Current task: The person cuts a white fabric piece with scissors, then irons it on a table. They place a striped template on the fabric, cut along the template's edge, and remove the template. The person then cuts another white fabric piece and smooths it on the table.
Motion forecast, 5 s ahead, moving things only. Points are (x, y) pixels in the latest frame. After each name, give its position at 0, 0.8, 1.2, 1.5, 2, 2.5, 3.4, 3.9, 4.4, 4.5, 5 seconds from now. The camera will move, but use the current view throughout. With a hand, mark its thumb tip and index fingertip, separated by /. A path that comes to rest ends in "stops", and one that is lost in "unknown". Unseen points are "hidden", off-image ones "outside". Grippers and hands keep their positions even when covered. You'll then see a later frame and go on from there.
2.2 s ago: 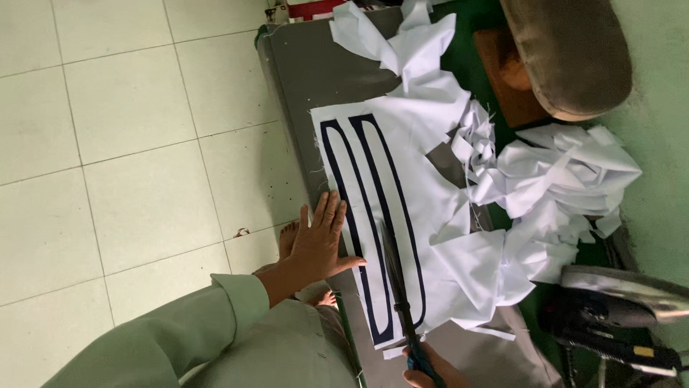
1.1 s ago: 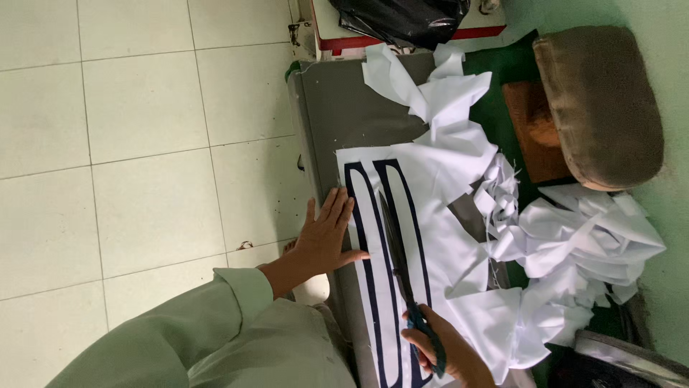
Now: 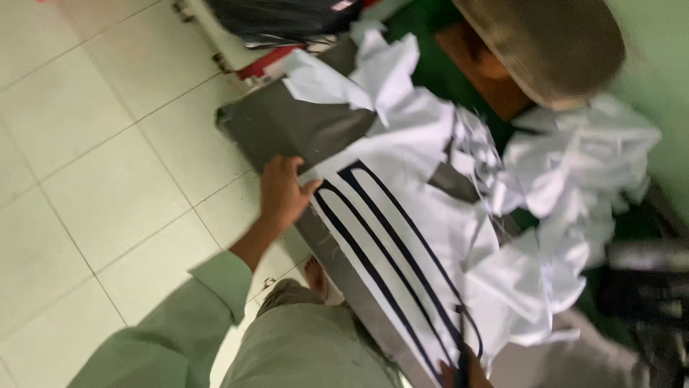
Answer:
large scissors with teal handles: (463, 334) (499, 345) (488, 366) (488, 366) (488, 366) (513, 366) outside outside outside outside outside
white collar piece with navy outline: (382, 275) (495, 382) outside outside outside stops
left hand: (321, 184)/(306, 169) (400, 303)/(436, 286) outside outside (426, 309)/(439, 284) (354, 184)/(351, 154) (362, 214)/(385, 182) (437, 355)/(474, 333) (435, 381)/(470, 349) (433, 380)/(473, 350) (427, 381)/(465, 344)
right hand: (442, 360)/(462, 340) outside outside outside outside outside outside unknown

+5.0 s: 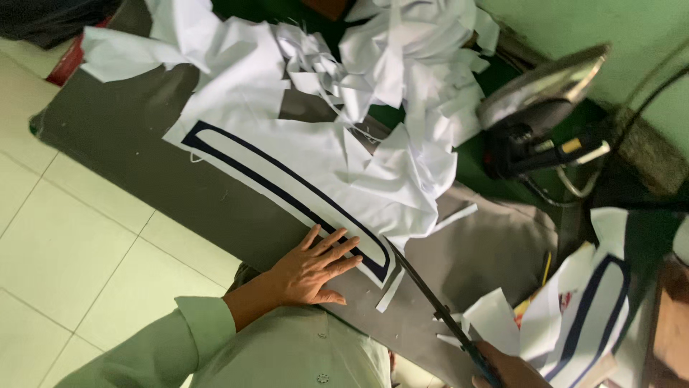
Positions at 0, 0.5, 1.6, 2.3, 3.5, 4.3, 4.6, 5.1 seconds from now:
large scissors with teal handles: (441, 310) (430, 279) (381, 216) (332, 178) (370, 274) (465, 291) stops
large ragged white fabric piece: (296, 140) (296, 140) (296, 140) (296, 140) (294, 138) (291, 132) (313, 141) outside
left hand: (345, 311)/(361, 263) (344, 310)/(358, 263) (229, 168)/(193, 129) (221, 166)/(181, 128) (244, 125)/(233, 83) (192, 91)/(193, 75) (222, 65)/(226, 18) outside
right hand: (481, 385)/(466, 363) (467, 349)/(459, 316) (415, 282)/(402, 238) (362, 219)/(352, 203) (359, 310)/(341, 334) (469, 311)/(462, 311) (397, 227)/(466, 224) (296, 47)/outside

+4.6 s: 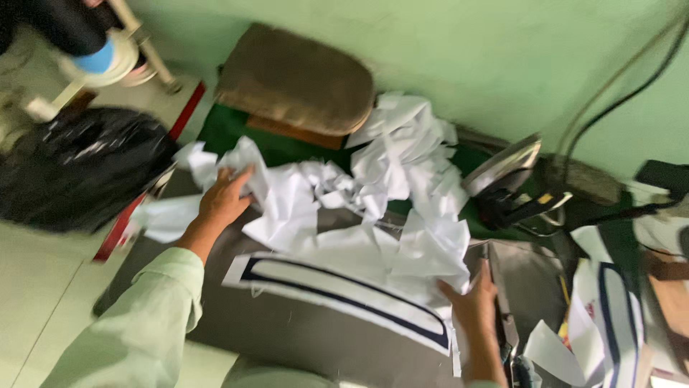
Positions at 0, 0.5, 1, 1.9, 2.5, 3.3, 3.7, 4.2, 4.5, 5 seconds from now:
white collar piece with navy outline: (616, 323) (616, 323) (616, 323) (616, 323) (616, 323) (616, 323) (616, 323) (632, 343) outside outside
large ragged white fabric piece: (344, 239) (395, 140) (374, 174) (387, 152) (365, 167) stops
plain white fabric strip: (568, 347) (568, 347) (568, 347) (568, 347) (568, 347) (478, 307) (427, 307) (399, 260) stops
heap of white fabric scraps: (404, 151) (404, 151) (414, 151) (419, 151) (403, 144) stops
left hand: (257, 203)/(255, 169) (386, 153)/(388, 152) (404, 200)/(407, 168) (390, 155)/(395, 150) (353, 294)/(357, 291) (462, 374)/(485, 331) (399, 291)/(390, 284) (407, 290)/(412, 271) (434, 321)/(437, 304) outside
right hand: (440, 287)/(487, 266) (344, 184)/(390, 132) (368, 257)/(384, 228) outside (449, 324)/(451, 318) (489, 373)/(495, 384) (518, 380)/(516, 369) outside outside outside

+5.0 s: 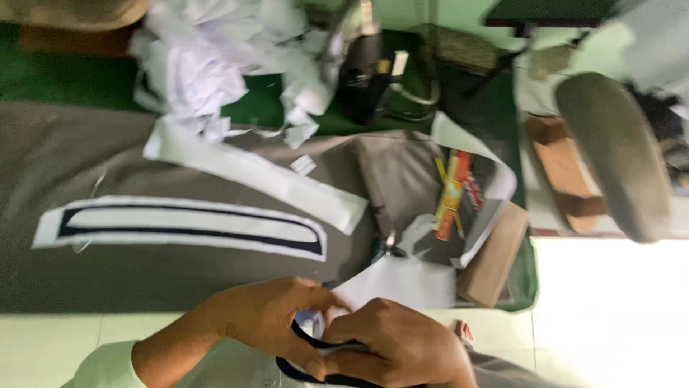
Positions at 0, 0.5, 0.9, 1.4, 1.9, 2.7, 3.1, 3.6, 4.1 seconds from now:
white collar piece with navy outline: (334, 356) (272, 342) (168, 279) (168, 212) (17, 245) outside outside stops
white collar piece with navy outline: (188, 223) (188, 223) (188, 223) (153, 230) outside outside outside stops
plain white fabric strip: (256, 172) (256, 172) (256, 172) (256, 172) (256, 172) (267, 166) (244, 178) (259, 207) (526, 143)
left hand: (321, 384)/(352, 318) (255, 377)/(292, 354) (65, 274)/(72, 266) (128, 255)/(129, 253) (8, 194)/(32, 190) outside (204, 211)/(207, 202) (176, 130)/(163, 117) (162, 99)/(166, 91)

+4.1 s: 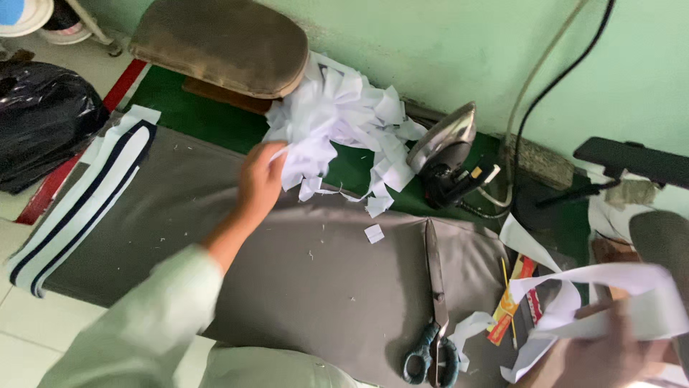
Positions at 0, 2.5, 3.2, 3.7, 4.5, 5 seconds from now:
large ragged white fabric piece: (307, 135) (263, 229) (278, 248) (346, 187) (297, 245) (300, 304)
plain white fabric strip: (614, 291) (334, 266) stops
left hand: (283, 163)/(287, 157) (138, 89)/(142, 123) (233, 232)/(231, 233) (75, 90)/(55, 113) (251, 266)/(255, 243) (215, 333)/(220, 331)
right hand: (602, 300)/(606, 292) (452, 353)/(447, 363) (344, 309)/(359, 297) (565, 311)/(575, 311) (366, 291)/(378, 279) (395, 332)/(387, 309)

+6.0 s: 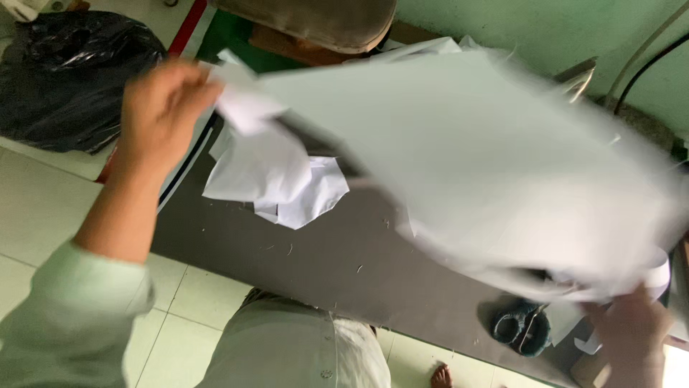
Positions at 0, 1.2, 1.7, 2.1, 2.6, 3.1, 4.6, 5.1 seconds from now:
large ragged white fabric piece: (452, 162) (365, 238) (336, 252) (427, 82) (380, 216) (370, 222) (383, 214) (380, 210)
left hand: (219, 92)/(219, 91) (308, 199)/(303, 202) (262, 257)/(265, 240) outside/(267, 8) (253, 203)/(257, 200) (332, 212)/(316, 202) (305, 109)/(290, 107) (254, 218)/(246, 220)
right hand: (634, 272)/(586, 285) (450, 300)/(457, 294) (458, 316)/(460, 282) (603, 196)/(608, 176) (495, 324)/(506, 304) (413, 253)/(428, 235) (519, 301)/(528, 292) (445, 309)/(449, 311)

